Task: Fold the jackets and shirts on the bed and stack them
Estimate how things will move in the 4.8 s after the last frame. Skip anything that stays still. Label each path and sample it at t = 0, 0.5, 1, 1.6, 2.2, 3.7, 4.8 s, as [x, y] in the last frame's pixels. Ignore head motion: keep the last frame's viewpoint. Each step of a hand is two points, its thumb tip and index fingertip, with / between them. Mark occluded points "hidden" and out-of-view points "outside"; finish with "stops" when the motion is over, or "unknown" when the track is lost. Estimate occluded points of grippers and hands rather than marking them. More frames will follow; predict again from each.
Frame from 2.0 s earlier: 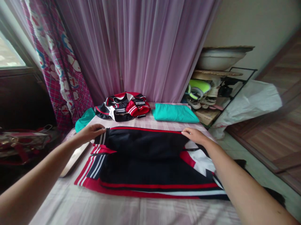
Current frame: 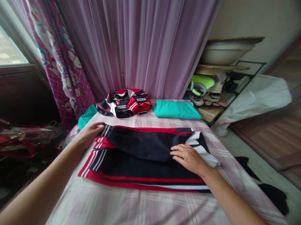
left hand: [108, 126]/[106, 125] [119, 132]/[119, 128] [130, 138]/[127, 130] [131, 139]/[128, 130] [131, 138]/[128, 130] [150, 157]/[149, 147] [101, 153]/[103, 147]
right hand: [173, 154]/[169, 154] [156, 140]/[152, 137] [173, 137]/[175, 131] [167, 133]/[168, 129] [177, 132]/[181, 129] [168, 154]/[168, 144] [170, 153]/[169, 145]

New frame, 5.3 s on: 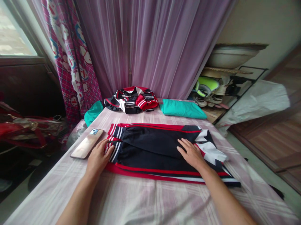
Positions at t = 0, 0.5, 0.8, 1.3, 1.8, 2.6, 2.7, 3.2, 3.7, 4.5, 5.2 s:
red and navy jacket with white stripes: [159, 152] [156, 154] [153, 157] [153, 156] [176, 154] [179, 153] [179, 153] [171, 151] [161, 144] [161, 152] [162, 153]
left hand: [113, 145]/[110, 140] [110, 150]/[104, 150] [111, 152]/[103, 157] [110, 153]/[104, 156] [142, 147]/[145, 136] [161, 127]/[160, 124] [154, 123]/[152, 120] [150, 129]/[145, 126] [135, 142]/[133, 142] [139, 147]/[134, 150] [138, 145]/[133, 151]
right hand: [179, 147]/[177, 141] [126, 127]/[126, 122] [118, 131]/[116, 121] [121, 127]/[119, 123] [155, 116]/[155, 114] [189, 127]/[187, 123] [194, 127]/[199, 124] [185, 116]/[184, 115] [179, 125]/[178, 124] [192, 153]/[189, 157] [187, 153]/[185, 160]

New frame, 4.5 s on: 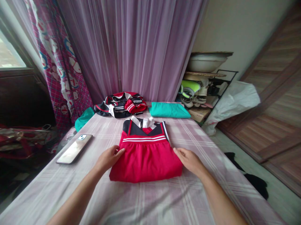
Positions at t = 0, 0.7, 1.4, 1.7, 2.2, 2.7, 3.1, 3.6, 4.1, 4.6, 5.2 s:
left hand: [125, 148]/[121, 151] [124, 146]/[120, 153] [123, 142]/[121, 137] [143, 151]/[143, 141] [136, 148]/[135, 139] [136, 152]/[132, 142] [139, 147]/[136, 138] [140, 148]/[140, 140] [141, 148]/[141, 140] [118, 151]/[116, 154] [118, 158]/[118, 153]
right hand: [173, 149]/[172, 153] [168, 149]/[167, 156] [175, 146]/[177, 142] [153, 151]/[152, 141] [166, 143]/[167, 137] [170, 140]/[169, 139] [163, 141]/[160, 133] [155, 150]/[154, 141] [156, 150]/[154, 142] [155, 149]/[154, 141] [160, 154]/[161, 144]

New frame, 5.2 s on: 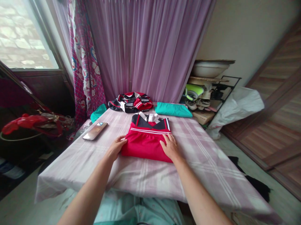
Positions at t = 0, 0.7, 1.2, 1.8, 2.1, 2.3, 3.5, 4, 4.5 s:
red and navy jacket with white stripes: [148, 139] [149, 138] [151, 139] [151, 138] [151, 138] [151, 136] [150, 129] [148, 131] [151, 132]
left hand: [128, 139]/[127, 137] [133, 134]/[132, 128] [147, 139]/[146, 131] [131, 154]/[132, 143] [125, 156]/[128, 148] [124, 150]/[127, 147] [134, 125]/[131, 117] [145, 124]/[144, 120] [140, 125]/[139, 121]
right hand: [161, 141]/[163, 135] [161, 141]/[163, 134] [161, 142]/[163, 134] [172, 163]/[169, 148] [177, 159]/[170, 151] [178, 155]/[171, 150] [165, 123]/[168, 118] [152, 124]/[154, 122] [161, 125]/[162, 123]

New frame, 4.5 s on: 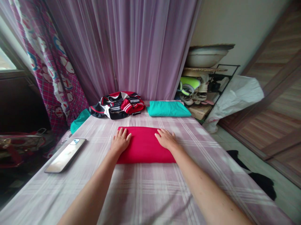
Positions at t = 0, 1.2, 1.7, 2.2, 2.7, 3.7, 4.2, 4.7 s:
red and navy jacket with white stripes: [144, 144] [140, 146] stops
left hand: [130, 136]/[129, 131] [130, 131]/[128, 124] [133, 136]/[130, 130] [132, 137]/[130, 131] [132, 138]/[130, 132] [135, 139]/[132, 132] [136, 138]/[133, 132] [128, 143]/[129, 136]
right hand: [156, 133]/[157, 129] [150, 127]/[151, 120] [143, 138]/[145, 131] [143, 138]/[145, 132] [150, 133]/[150, 129] [163, 133]/[164, 130] [142, 140]/[143, 133] [155, 142]/[154, 136]

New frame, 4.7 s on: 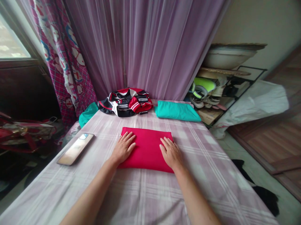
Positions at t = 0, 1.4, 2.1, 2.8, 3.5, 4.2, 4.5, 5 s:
red and navy jacket with white stripes: [147, 149] [147, 149] [147, 149] [146, 149] [148, 150] [149, 145] [165, 116] [178, 106]
left hand: [135, 143]/[136, 135] [133, 135]/[131, 129] [135, 135]/[130, 128] [121, 145]/[122, 141] [119, 149]/[118, 148] [124, 139]/[127, 134] [145, 110]/[149, 107] [162, 115]/[162, 109]
right hand: [161, 145]/[160, 138] [162, 145]/[161, 139] [162, 145]/[161, 139] [169, 145]/[167, 141] [173, 155]/[175, 162] [171, 147]/[170, 146] [184, 117]/[183, 116] [193, 111]/[196, 110]

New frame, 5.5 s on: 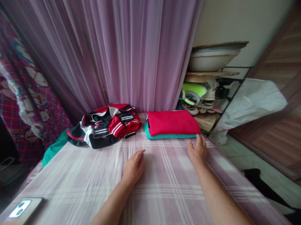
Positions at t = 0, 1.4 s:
left hand: [143, 159]/[145, 151] [109, 121]/[109, 120]
right hand: [191, 141]/[196, 135] [152, 165]/[148, 161]

